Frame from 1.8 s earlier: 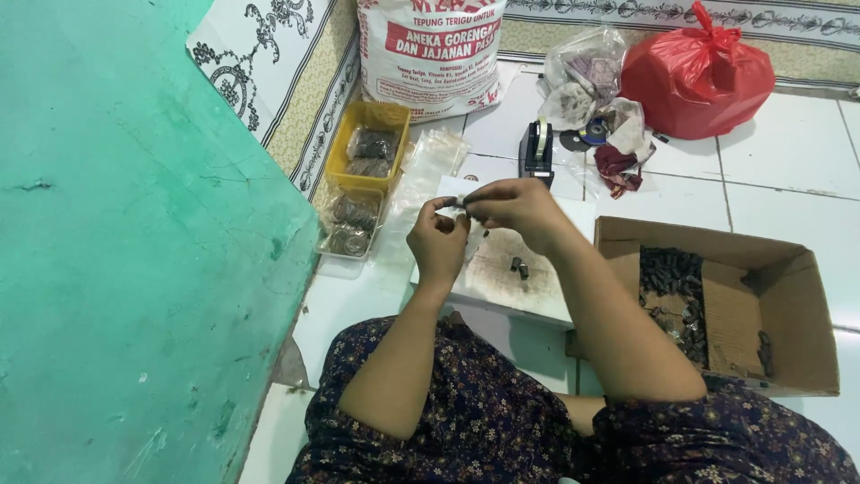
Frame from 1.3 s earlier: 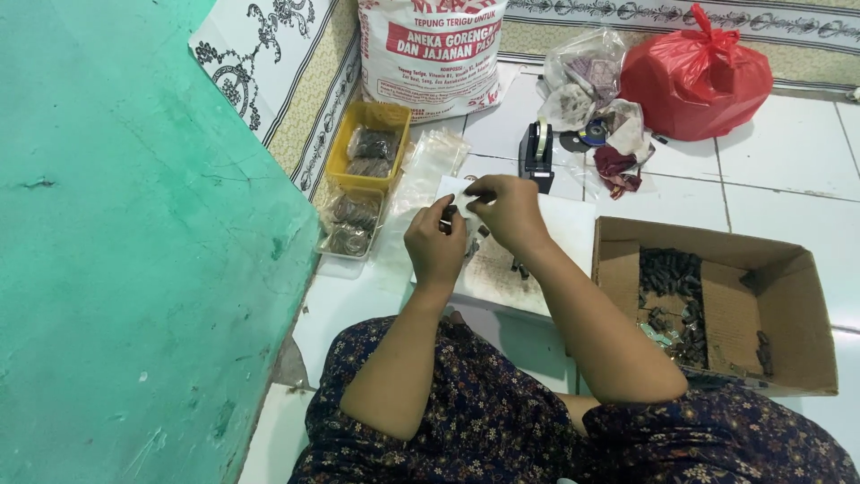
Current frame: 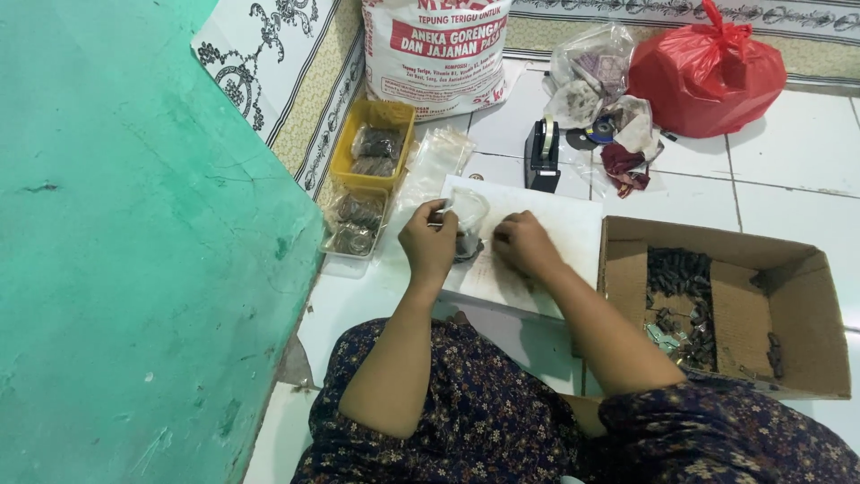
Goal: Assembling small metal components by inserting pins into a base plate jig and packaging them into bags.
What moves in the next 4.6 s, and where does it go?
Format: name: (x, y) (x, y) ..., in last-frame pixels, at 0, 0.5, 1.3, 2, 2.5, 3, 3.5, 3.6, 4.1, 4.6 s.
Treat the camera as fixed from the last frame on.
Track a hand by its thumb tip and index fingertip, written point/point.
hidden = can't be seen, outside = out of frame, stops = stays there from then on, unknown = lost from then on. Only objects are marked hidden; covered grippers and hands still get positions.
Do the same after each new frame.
clear plastic bag of small black parts: (465, 229) (488, 242) (488, 245) (489, 241) (489, 249) (514, 236) (534, 257) (533, 257) (540, 258) (530, 257)
small black clip: (532, 276) (532, 276) (532, 276) (541, 238) hidden hidden hidden hidden hidden hidden
left hand: (446, 217)/(446, 204) (473, 218)/(471, 209) (480, 215)/(478, 210) (480, 215)/(475, 209) (481, 221)/(477, 207) (515, 213)/(509, 193) (535, 253)/(533, 246) (532, 250)/(533, 249) (551, 228)/(542, 266) (526, 206)/(542, 224)
right hand: (500, 244)/(497, 234) (526, 279)/(518, 268) (512, 217)/(512, 192) (535, 249)/(540, 237) (519, 217)/(518, 204) (551, 217)/(541, 198) (580, 191)/(574, 158) (592, 162)/(593, 130) (535, 176)/(534, 162) (569, 171)/(578, 151)

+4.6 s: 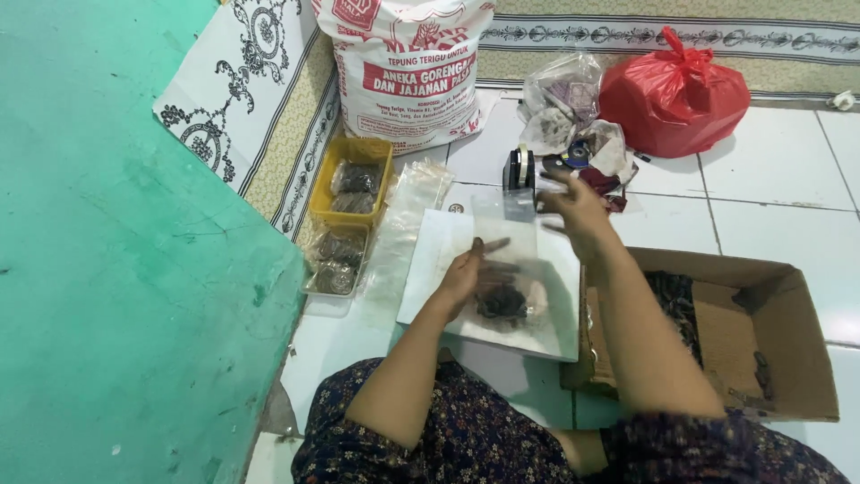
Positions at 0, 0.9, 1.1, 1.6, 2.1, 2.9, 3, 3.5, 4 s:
left hand: (494, 230)/(514, 246) (487, 245)/(484, 239) (474, 236)/(479, 226) (505, 234)/(477, 215) (502, 247)/(493, 226) (479, 248)/(486, 248) (481, 245)/(484, 250) (493, 260)/(486, 241) (491, 258)/(483, 241)
right hand: (536, 193)/(546, 172) (508, 236)/(510, 227) (519, 233)/(519, 223) (518, 226)/(517, 216) (531, 211)/(519, 220) (524, 249)/(515, 250) (512, 250)/(515, 253) (512, 259)/(503, 234) (490, 287)/(490, 257)

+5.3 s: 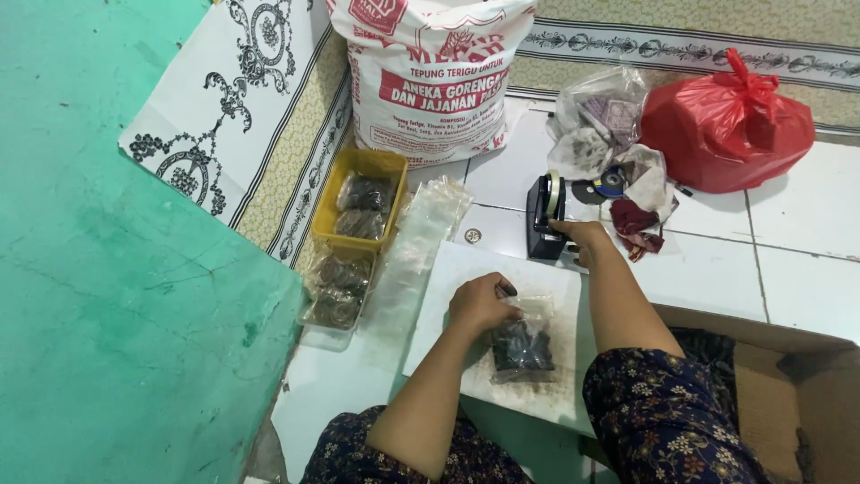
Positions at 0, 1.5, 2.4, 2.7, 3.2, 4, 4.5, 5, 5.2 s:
clear plastic bag of small black parts: (521, 344) (520, 346) (519, 348) (533, 342) (536, 355) (547, 334) (541, 338) (527, 337) (523, 335)
left hand: (518, 316)/(510, 297) (505, 312)/(507, 293) (510, 317)/(512, 296) (521, 314)/(518, 297) (506, 303)/(489, 301) (534, 326)/(527, 307) (527, 305)/(526, 294) (490, 296)/(481, 283) (502, 328)/(474, 293)
right hand: (553, 223)/(572, 230) (519, 322)/(523, 323) (525, 330)/(556, 310) (507, 357)/(536, 338) (569, 340)/(580, 327) (546, 339)/(556, 305) (559, 320)/(565, 301) (567, 317)/(582, 290) (524, 329)/(526, 325)

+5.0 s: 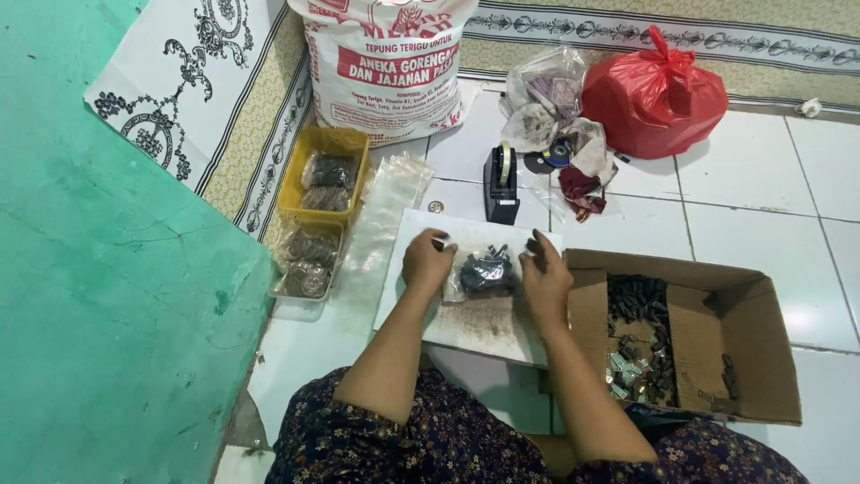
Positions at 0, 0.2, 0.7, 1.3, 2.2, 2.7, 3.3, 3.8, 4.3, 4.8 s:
clear plastic bag of small black parts: (484, 272) (480, 269) (489, 263) (412, 207) (308, 155) (310, 156) (325, 180) stops
left hand: (454, 249)/(445, 239) (465, 274)/(439, 248) (479, 256)/(469, 257) (401, 196)/(378, 206) (300, 172)/(283, 166) (324, 184)/(320, 175) (574, 264)/(580, 249) (616, 315)/(618, 301) (593, 310)/(603, 301) (603, 307)/(606, 298)
right hand: (522, 259)/(534, 232) (486, 274)/(487, 271) (485, 266)/(516, 257) (428, 208)/(432, 198) (327, 171)/(323, 164) (327, 181)/(319, 177) (607, 266)/(605, 248) (622, 312)/(621, 297) (627, 317)/(622, 293) (619, 311)/(616, 304)

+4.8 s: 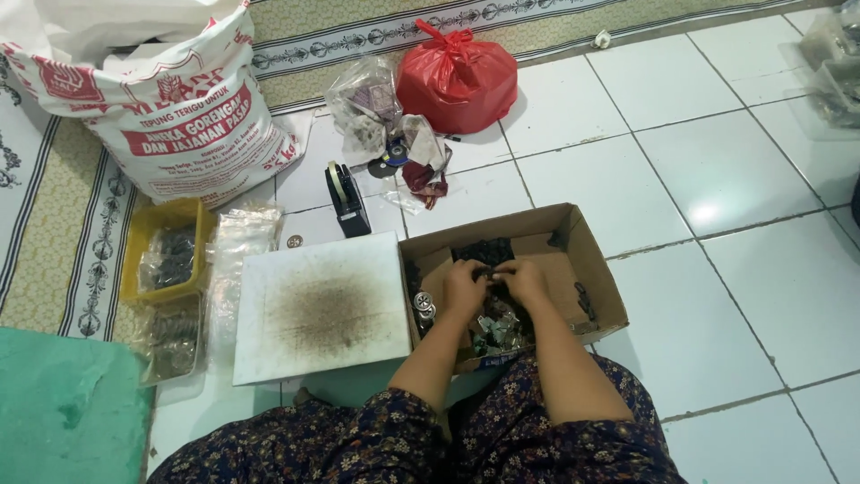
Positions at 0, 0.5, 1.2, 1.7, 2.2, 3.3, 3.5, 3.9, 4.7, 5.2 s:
round silver metal plate: hidden hidden (472, 308) (400, 332) (397, 344) (362, 314) (372, 313) (387, 310) (420, 304) (420, 304)
small black clip: hidden hidden hidden (396, 322) (393, 335) (361, 306) (354, 300) stops
left hand: (482, 280)/(482, 270) (489, 284)/(486, 273) (473, 308)/(463, 298) (397, 332)/(398, 323) (398, 339)/(398, 333) (362, 312)/(361, 304) (338, 304)/(336, 297) (348, 301)/(353, 288) (376, 288)/(379, 269) (493, 303)/(495, 300)
right hand: (500, 277)/(497, 272) (493, 276)/(496, 267) (522, 254)/(521, 241) (406, 322)/(405, 312) (406, 337)/(400, 329) (371, 313)/(375, 300) (363, 303)/(364, 291) (370, 295)/(368, 284) (484, 258)/(481, 240) (514, 287)/(504, 270)

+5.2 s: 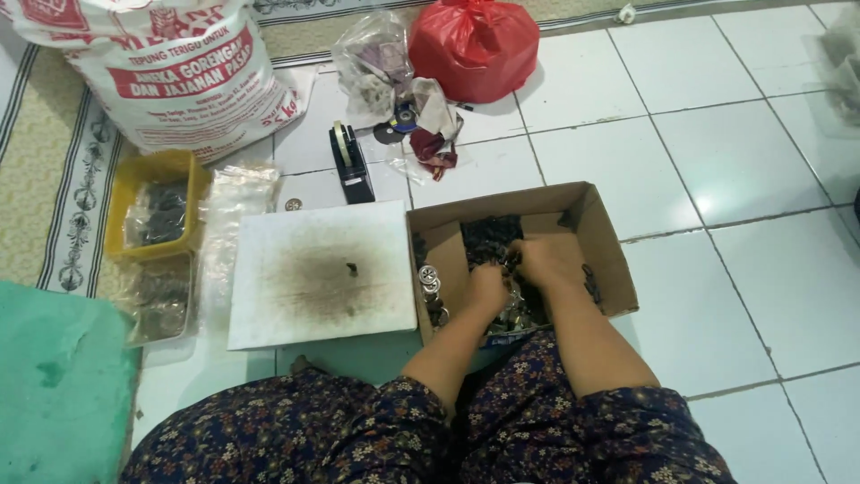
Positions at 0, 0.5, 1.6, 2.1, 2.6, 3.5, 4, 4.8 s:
round silver metal plate: hidden hidden (449, 320) (440, 323) (413, 303) (423, 319) (420, 313) hidden
small black clip: hidden hidden hidden (411, 293) (403, 294) (418, 305) (420, 300) (370, 267)
left hand: (501, 284)/(503, 282) (504, 258)/(498, 252) (456, 285)/(447, 277) (396, 310)/(393, 301) (399, 304)/(397, 296) (412, 317)/(411, 309) (410, 308)/(406, 298) (349, 273)/(349, 270)
right hand: (523, 270)/(514, 252) (506, 256)/(508, 254) (530, 248)/(530, 235) (413, 301)/(415, 285) (411, 296)/(409, 283) (427, 311)/(426, 300) (426, 306)/(425, 296) (378, 274)/(376, 266)

